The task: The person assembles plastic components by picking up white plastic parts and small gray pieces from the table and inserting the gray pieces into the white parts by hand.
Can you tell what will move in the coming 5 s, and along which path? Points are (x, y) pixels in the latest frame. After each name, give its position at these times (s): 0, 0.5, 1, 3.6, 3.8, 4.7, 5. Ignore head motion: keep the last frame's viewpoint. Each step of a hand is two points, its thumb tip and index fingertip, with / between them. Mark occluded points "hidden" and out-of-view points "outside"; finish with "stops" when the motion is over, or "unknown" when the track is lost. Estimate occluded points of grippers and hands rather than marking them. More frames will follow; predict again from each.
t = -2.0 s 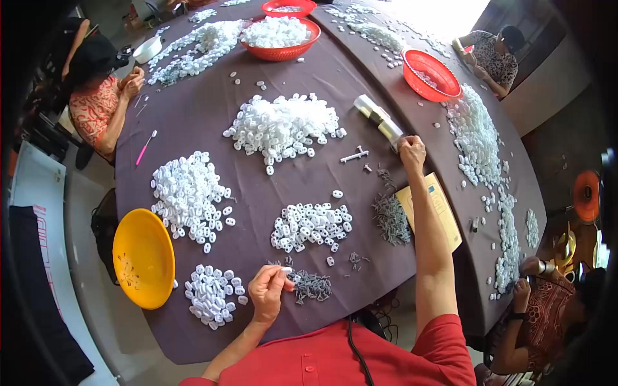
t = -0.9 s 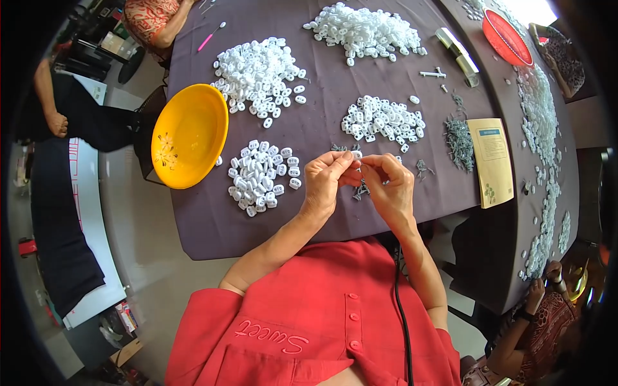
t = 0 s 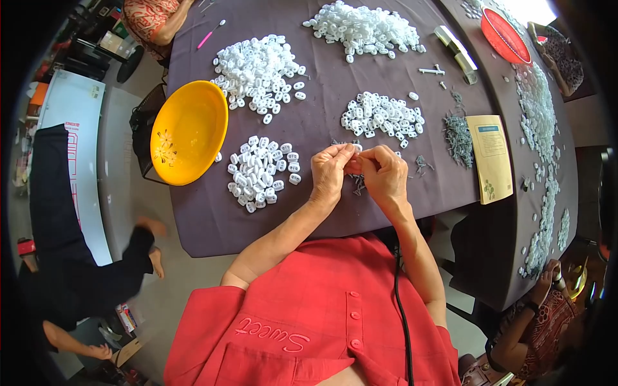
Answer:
white plastic shell: (356, 148) (357, 146) (365, 147) (344, 156) (342, 154) (358, 180) (358, 179)
left hand: (349, 144)/(356, 148) (349, 141)/(356, 146) (364, 146)/(365, 153) (340, 155)/(343, 152) (338, 154)/(341, 151) (356, 178)/(356, 174) (357, 179)/(359, 180)
right hand: (366, 156)/(366, 157) (365, 157)/(367, 157) (375, 148)/(376, 148) (393, 151)/(390, 144) (365, 166)/(365, 157) (375, 180)/(377, 173) (366, 184)/(368, 180)

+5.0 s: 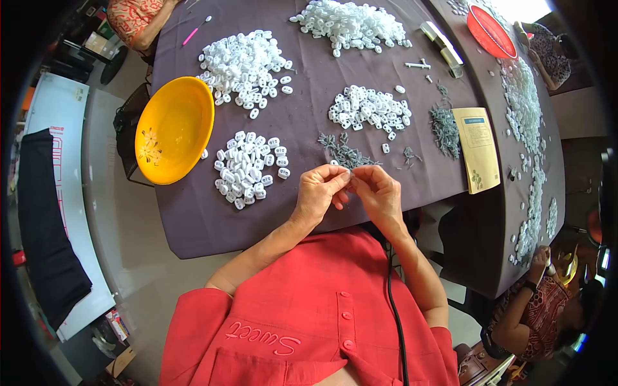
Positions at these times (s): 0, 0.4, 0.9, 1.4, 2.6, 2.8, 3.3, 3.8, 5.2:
white plastic shell: (348, 172) (336, 168) (339, 165) (350, 168) (349, 169) (347, 165) (342, 164) (316, 160) (339, 167)
left hand: (346, 172)/(349, 173) (333, 165)/(335, 168) (335, 162)/(338, 163) (346, 165)/(350, 167) (347, 166)/(351, 169) (345, 162)/(348, 165) (339, 162)/(345, 164) (314, 158)/(318, 160) (336, 163)/(338, 167)
right hand: (356, 177)/(358, 173) (356, 143)/(352, 141) (359, 143)/(357, 140) (358, 162)/(354, 159) (355, 164)/(352, 162) (353, 164)/(349, 163) (350, 162)/(347, 162) (350, 161)/(348, 153) (353, 159)/(349, 153)

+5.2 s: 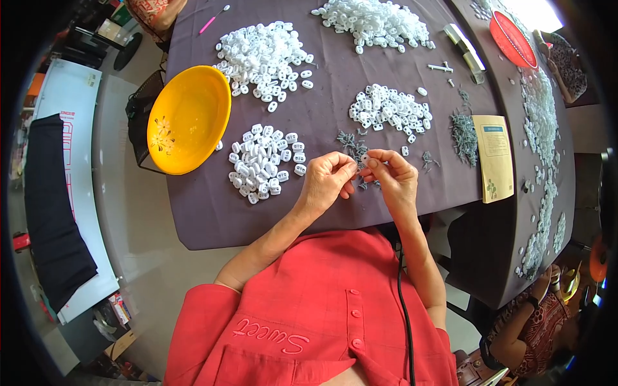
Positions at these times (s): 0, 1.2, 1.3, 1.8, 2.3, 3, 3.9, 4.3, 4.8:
white plastic shell: (357, 167) (370, 162) (372, 163) (370, 161) (369, 164) (356, 169) (318, 161) (302, 157) (305, 167)
white two-hole plastic cover: (365, 159) (371, 162) (374, 164) (371, 161) (371, 165) (358, 170) (318, 161) (301, 157) (305, 167)
left hand: (354, 163)/(356, 167) (365, 155)/(370, 159) (366, 156)/(371, 160) (363, 158)/(369, 160) (361, 159)/(368, 161) (348, 164)/(354, 168) (316, 164)/(311, 169) (308, 157)/(303, 157) (396, 144)/(394, 144)
right hand: (371, 159)/(368, 153) (367, 164)/(368, 149) (368, 165)/(367, 149) (366, 164)/(366, 148) (365, 166)/(365, 153) (357, 169)/(354, 160) (368, 140)/(366, 137) (363, 146)/(365, 146) (430, 154)/(431, 153)

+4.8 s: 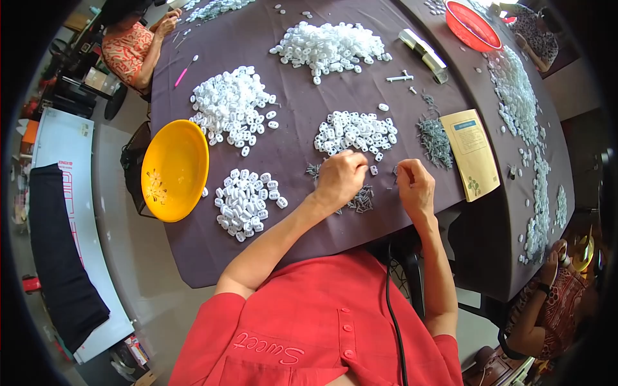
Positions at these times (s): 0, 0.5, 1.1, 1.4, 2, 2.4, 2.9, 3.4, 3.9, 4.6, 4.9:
white plastic shell: hidden hidden hidden (359, 166) (333, 179) (333, 184) (337, 186) (335, 185) (321, 178) (322, 177) (332, 178)
left hand: (365, 166)/(363, 166) (358, 146)/(357, 144) (379, 161)/(378, 157) (359, 163)/(358, 163) (329, 176)/(329, 175) (330, 181)/(330, 180) (333, 183)/(333, 182) (334, 183)/(335, 182) (319, 175)/(318, 173) (316, 177)/(318, 172) (323, 175)/(326, 172)
right hand: (401, 168)/(402, 166) (402, 179)/(404, 176) (398, 178)/(399, 174) (377, 173)/(377, 170) (343, 180)/(341, 175) (341, 185)/(339, 180) (340, 186)/(336, 178) (341, 185)/(342, 170) (353, 150)/(352, 142) (360, 134)/(356, 124) (347, 166)/(345, 160)

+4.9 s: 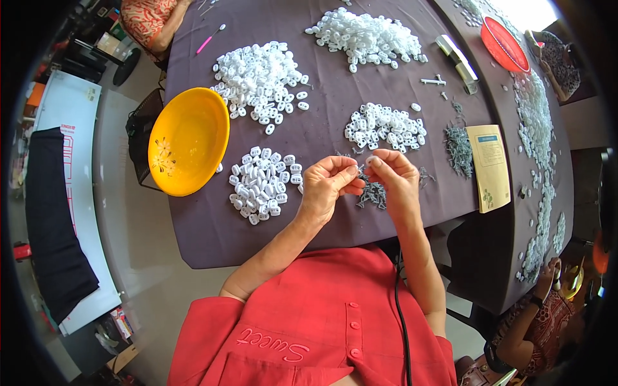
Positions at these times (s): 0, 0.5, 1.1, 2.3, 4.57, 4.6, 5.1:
white plastic shell: (360, 170) (359, 177) (361, 175) (362, 168) (350, 178) stops
white two-hole plastic cover: (372, 160) (364, 179) (367, 169) (364, 166) (352, 178) stops
right hand: (376, 159)/(375, 154) (368, 179)/(369, 174) (374, 173)/(375, 169) (365, 176)/(368, 161) (349, 188)/(349, 168) stops

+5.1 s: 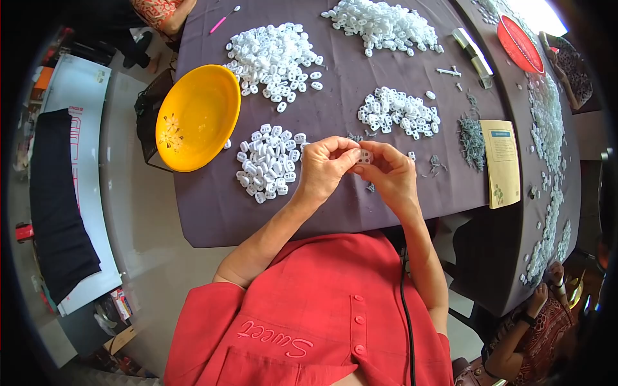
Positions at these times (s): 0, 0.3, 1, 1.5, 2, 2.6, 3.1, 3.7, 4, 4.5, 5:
white plastic shell: (363, 156) (364, 155) (364, 154) (365, 157) (366, 158) (365, 156) (357, 145) stops
white two-hole plastic cover: (365, 156) (365, 154) (365, 154) (367, 158) (367, 158) (366, 156) (358, 145) stops
left hand: (357, 150)/(361, 148) (357, 150)/(360, 148) (357, 150)/(360, 147) (359, 151)/(363, 149) (360, 152)/(363, 150) (358, 151)/(360, 151) (350, 140)/(352, 140) stops
right hand: (359, 166)/(361, 145) (360, 165)/(361, 141) (356, 163)/(361, 142) (364, 163)/(365, 148) (365, 163)/(366, 151) (364, 159)/(365, 149) (358, 150)/(358, 137) (353, 152)/(355, 131) stops

